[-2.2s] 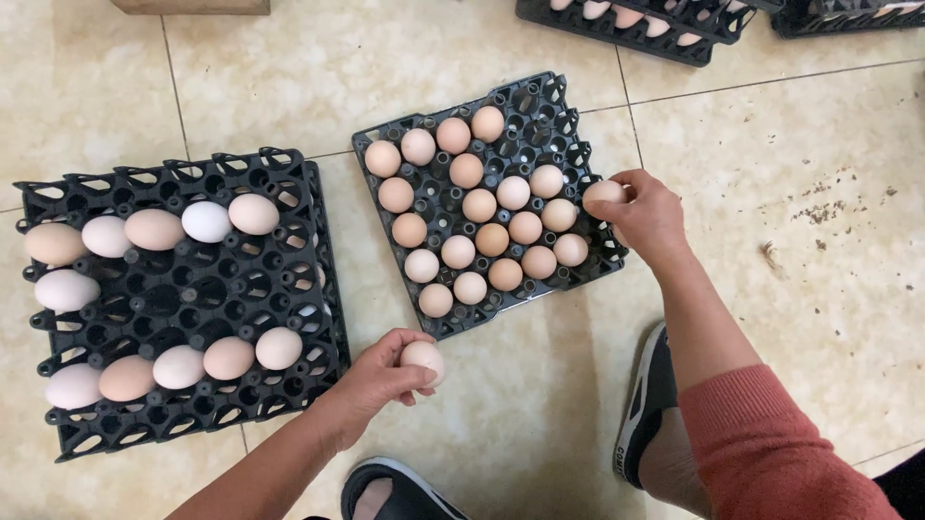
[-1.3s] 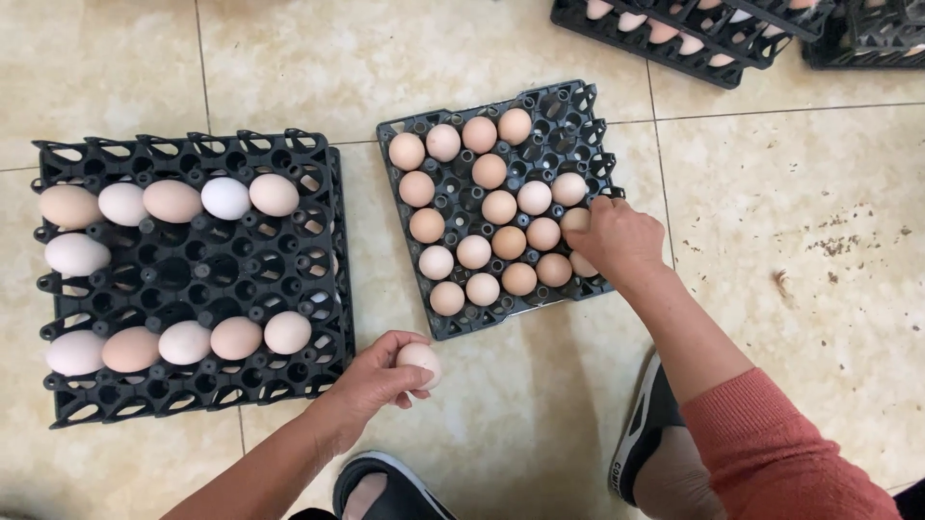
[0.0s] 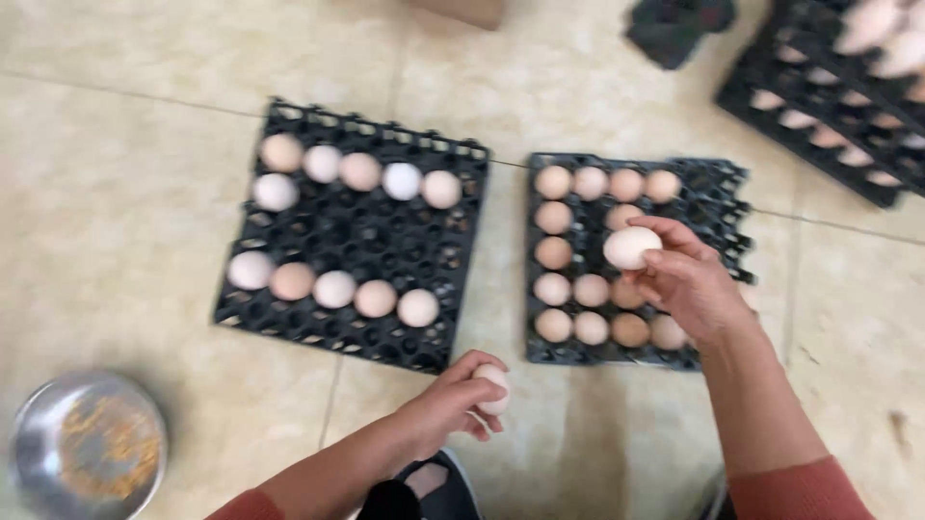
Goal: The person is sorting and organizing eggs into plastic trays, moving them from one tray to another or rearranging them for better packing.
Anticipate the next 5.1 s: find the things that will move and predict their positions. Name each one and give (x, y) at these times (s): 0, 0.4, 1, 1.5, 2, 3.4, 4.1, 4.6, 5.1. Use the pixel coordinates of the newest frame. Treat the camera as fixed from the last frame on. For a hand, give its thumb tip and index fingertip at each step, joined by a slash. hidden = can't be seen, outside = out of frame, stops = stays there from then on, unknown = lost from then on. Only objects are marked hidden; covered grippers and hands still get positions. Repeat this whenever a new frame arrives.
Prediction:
pale egg with a dark speck: (490, 389) (435, 403) (414, 398) (454, 428) (444, 431) (443, 442) (458, 449) (442, 447) (440, 446)
cream egg: (632, 247) (338, 198) (316, 208) stops
pale pinkish egg: (700, 260) (700, 260) (700, 260) (700, 260) (700, 260) (714, 265) (562, 231) (356, 214) (358, 219)
pinkish brown egg: (663, 293) (663, 293) (663, 293) (664, 294) (686, 290) (667, 301) stops
left hand: (501, 391)/(506, 375) (435, 372)/(444, 374) (420, 392)/(434, 371) (471, 403)/(474, 416) (459, 407)/(464, 417) (459, 413)/(462, 424) (463, 427)/(471, 424) (443, 427)/(453, 417) (440, 427)/(459, 422)
right hand: (644, 255)/(634, 223) (342, 213)/(336, 181) (594, 165)/(599, 142) (664, 301)/(670, 289) (695, 309)/(694, 269) (720, 287)/(728, 247) (569, 255)/(564, 208) (369, 223)/(351, 191) (660, 256)/(654, 248)

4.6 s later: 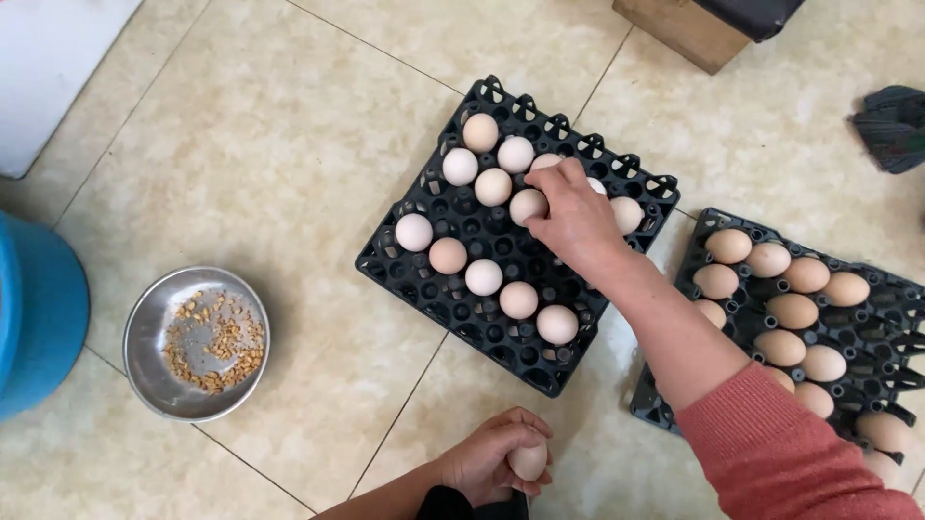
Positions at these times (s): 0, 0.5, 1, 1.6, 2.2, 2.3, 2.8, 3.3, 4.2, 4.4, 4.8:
pale egg with a dark speck: (528, 458) (512, 454) (519, 449) (529, 462) (519, 459) (517, 458) (542, 469) (543, 484) (522, 416) (527, 418) (504, 401)
tan egg: (847, 289) (847, 289) (842, 288) (855, 295) (855, 291) (866, 294) (723, 256) (571, 242) (569, 232) stops
reddish brown egg: (448, 256) (448, 256) (448, 256) (448, 256) (448, 256) (448, 256) (448, 256) (448, 256) (448, 256) (444, 258) (513, 232)
left hand: (536, 439)/(545, 433) (519, 436)/(534, 437) (527, 434)/(539, 439) (543, 442)/(552, 444) (533, 437)/(542, 439) (531, 437)/(540, 439) (555, 447)/(562, 444) (559, 460)/(562, 459) (516, 385)/(545, 388) (523, 397)/(551, 390) (502, 380)/(523, 373)
right hand: (537, 219)/(528, 183) (825, 355)/(819, 344) (826, 291)/(843, 273) (839, 300)/(858, 281) (852, 299)/(864, 282) (869, 308)/(880, 284) (727, 271)/(723, 230) (566, 245)/(561, 206) (472, 257)/(468, 237) (451, 268)/(451, 244) (525, 224)/(510, 207)

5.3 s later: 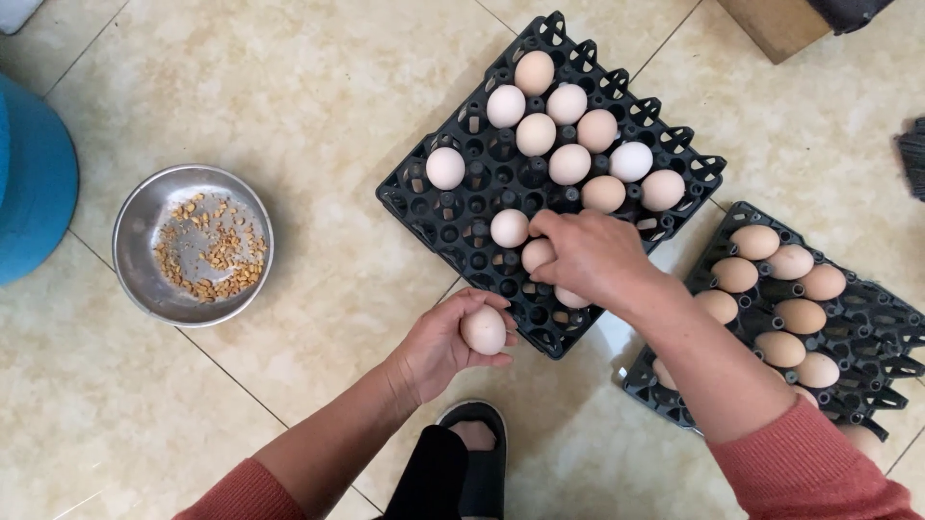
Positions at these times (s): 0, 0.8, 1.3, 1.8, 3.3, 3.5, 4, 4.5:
pale egg with a dark speck: (483, 329) (491, 317) (505, 321) (545, 323) (595, 348) (602, 358) (595, 364) (600, 370)
pinkish tan egg: (539, 256) (630, 255) (605, 252) (753, 360) hidden hidden (861, 301) (854, 299)
pale cream egg: (572, 296) (572, 296) (568, 285) (719, 304) (898, 385) (859, 355) (835, 333) (835, 333)
left hand: (479, 300)/(504, 304) (471, 282)/(513, 286) (489, 319)/(520, 281) (532, 297)/(557, 292) (596, 340)/(593, 333) (609, 358)/(603, 343) (602, 362)/(596, 348) (607, 369)/(600, 358)
right hand: (532, 276)/(535, 239) (594, 290)/(597, 250) (565, 312)/(584, 280) (731, 311)/(710, 286) (891, 389)/(900, 384) (845, 360)/(860, 350) (868, 307)/(857, 279) (783, 303)/(799, 276)

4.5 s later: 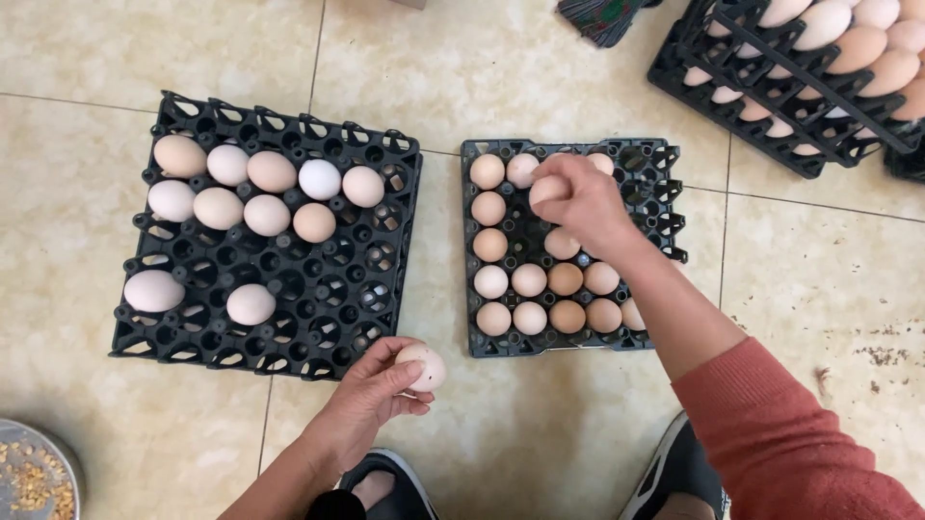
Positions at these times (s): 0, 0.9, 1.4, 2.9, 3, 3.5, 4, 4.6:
pale egg with a dark speck: (421, 368) (430, 426) stops
reddish brown egg: (549, 194) (522, 209) stops
light beige egg: (529, 318) (529, 318) (529, 318) (529, 318) (529, 318) (545, 305) (539, 309) (529, 323)
left hand: (419, 367)/(422, 354) (434, 423)/(433, 410) (428, 423)/(429, 405) (429, 424)/(429, 409) (429, 427)/(429, 412) (429, 427)/(429, 411) (427, 419)/(430, 413) (424, 419)/(427, 413)
right hand: (538, 208)/(535, 178) (544, 287)/(535, 269) (508, 286)/(492, 256) (540, 292)/(534, 264) (553, 290)/(552, 270) (553, 332)/(538, 282) (542, 330)/(527, 296) (537, 279)/(531, 260)

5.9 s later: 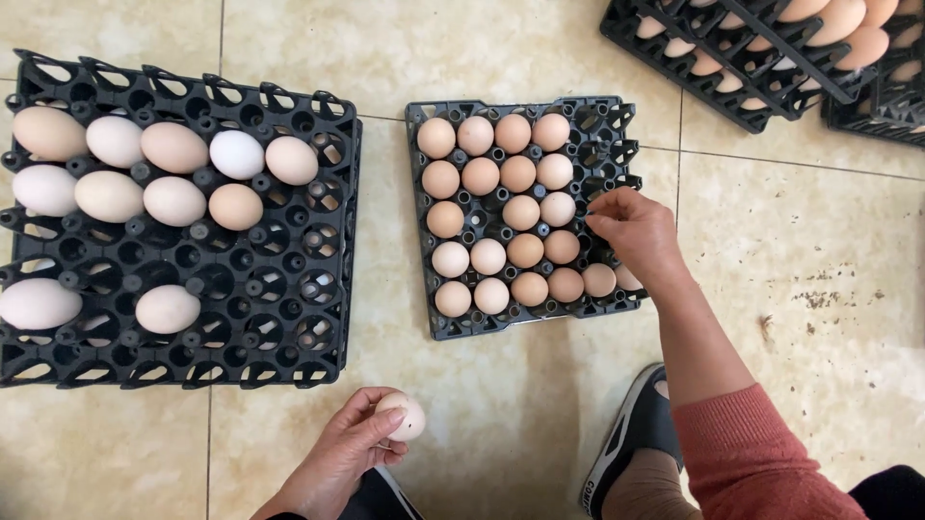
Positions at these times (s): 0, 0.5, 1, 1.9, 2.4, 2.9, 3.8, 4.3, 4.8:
pale egg with a dark speck: (400, 417) (403, 418) (403, 426) (319, 427) (225, 410) (334, 340) (226, 318) (298, 301) (737, 189)
pinkish brown egg: (561, 246) (578, 243) (567, 238) (233, 189) (289, 205) stops
pinkish white egg: (39, 305) (39, 305) (39, 305) (39, 305) (39, 305) (39, 305) outside (69, 340) (233, 329)
off-white egg: (168, 309) (168, 309) (168, 309) (168, 309) (168, 309) (168, 309) (153, 308) (233, 285) (665, 161)
left hand: (398, 413)/(403, 408) (400, 414)/(404, 408) (403, 421)/(405, 415) (302, 400)/(324, 388) (169, 403)/(230, 358) (214, 381)/(261, 322) (33, 316)/outside outside/(32, 293) (215, 335)/(236, 290)
right hand: (591, 220)/(592, 213) (589, 252)/(589, 225) (584, 257)/(575, 217) (239, 217)/(211, 163) (324, 228)/(318, 190) (339, 372)/(321, 309) (164, 325)/(139, 278) (259, 282)/(218, 254) (687, 164)/(641, 141)

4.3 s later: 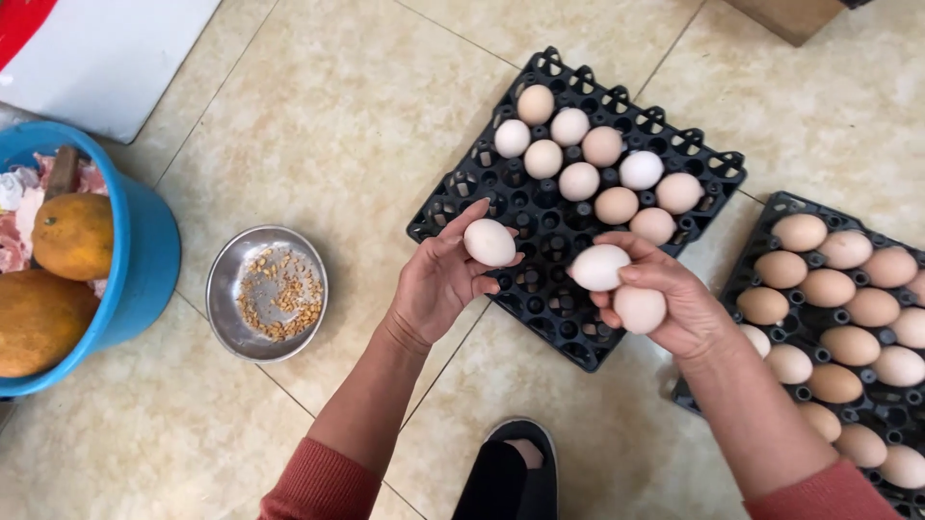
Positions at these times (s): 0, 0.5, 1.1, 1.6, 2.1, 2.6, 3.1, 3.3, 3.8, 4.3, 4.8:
pale egg with a dark speck: (639, 306) outside outside outside outside outside outside outside outside outside outside
pinkish white egg: (490, 243) (590, 298) (790, 360) (780, 365) (787, 366) (809, 405) (796, 408) (797, 417) (794, 384) (808, 331) (809, 326)
off-white egg: (600, 267) outside outside (896, 409) (909, 416) (897, 406) (884, 407) (888, 423) (878, 415) (881, 408) (881, 408)
left hand: (455, 243)/(487, 204) (585, 296)/(596, 272) (790, 359)/(799, 339) (778, 352)/(789, 346) (784, 328)/(806, 346) (847, 387)/(845, 381) (831, 389)/(837, 383) (836, 400)/(837, 391) (814, 414)/(798, 366) (792, 335)/(815, 315) (785, 308)/(794, 294)
right hand: (624, 276)/(598, 239) outside outside (903, 432)/(890, 378) outside/(910, 389) outside/(888, 374) outside/(874, 375) (905, 436)/(862, 388) (863, 435)/(867, 388) outside outside

